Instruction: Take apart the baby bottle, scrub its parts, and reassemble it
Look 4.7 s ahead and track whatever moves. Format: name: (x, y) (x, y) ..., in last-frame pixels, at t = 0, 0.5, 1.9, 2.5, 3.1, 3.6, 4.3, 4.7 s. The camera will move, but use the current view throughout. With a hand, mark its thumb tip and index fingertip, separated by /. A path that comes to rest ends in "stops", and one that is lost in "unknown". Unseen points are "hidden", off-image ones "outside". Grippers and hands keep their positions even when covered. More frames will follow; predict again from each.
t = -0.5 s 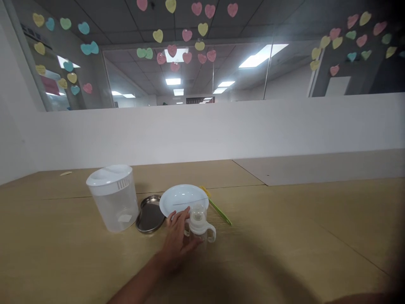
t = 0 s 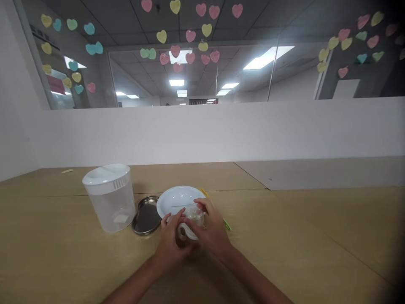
clear baby bottle with white handles: (189, 234) (197, 237) stops
clear dome bottle cap: (195, 216) (215, 201) hidden (187, 214) stops
white screw collar with nipple: (192, 227) (192, 227) (192, 227) (194, 226) (197, 225) (197, 225) (200, 225) (206, 210)
left hand: (194, 241)/(185, 213) (196, 243)/(191, 220) stops
right hand: (188, 218)/(195, 202) (218, 197)/(218, 190) (197, 210)/(192, 208) (191, 227)/(193, 219) (193, 242)/(189, 220) (206, 207)/(203, 196) (204, 245)/(191, 219) (204, 226)/(197, 202)

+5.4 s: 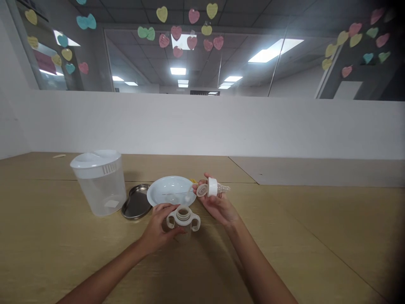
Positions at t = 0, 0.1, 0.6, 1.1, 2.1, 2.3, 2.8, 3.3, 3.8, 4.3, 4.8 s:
white screw collar with nipple: (213, 187) (213, 186) (202, 189) (195, 190) (190, 196) stops
right hand: (211, 196)/(203, 175) (211, 194)/(203, 174) (200, 196)/(197, 180) (193, 191)/(189, 187) (185, 198)/(187, 202) (185, 199)/(188, 203) (184, 199)/(186, 201) (186, 200)/(187, 192) (184, 202)/(188, 191) (187, 198)/(194, 193) (188, 199)/(196, 197)

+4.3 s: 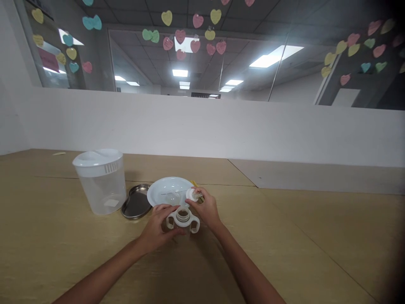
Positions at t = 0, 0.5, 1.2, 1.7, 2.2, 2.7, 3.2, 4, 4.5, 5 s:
right hand: (187, 199)/(194, 194) (188, 200)/(196, 198) (192, 197)/(193, 196) (190, 196)/(195, 181) (190, 196)/(190, 183) (190, 196)/(192, 182) (185, 198)/(187, 184) (183, 201)/(186, 192) (184, 199)/(189, 197) (184, 197)/(190, 197)

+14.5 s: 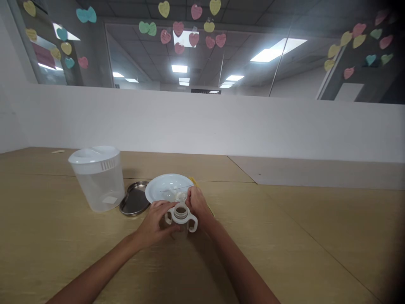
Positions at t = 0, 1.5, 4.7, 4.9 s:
clear baby bottle with white handles: (181, 219) (171, 223) (179, 220) (179, 220)
translucent pitcher with white lid: (98, 178) (98, 178) hidden (116, 179)
left hand: (179, 227)/(179, 205) (163, 225)/(169, 214) unknown
right hand: (191, 199)/(188, 197) (180, 226)/(175, 239) (214, 193)/(214, 192) (214, 193)/(213, 192)

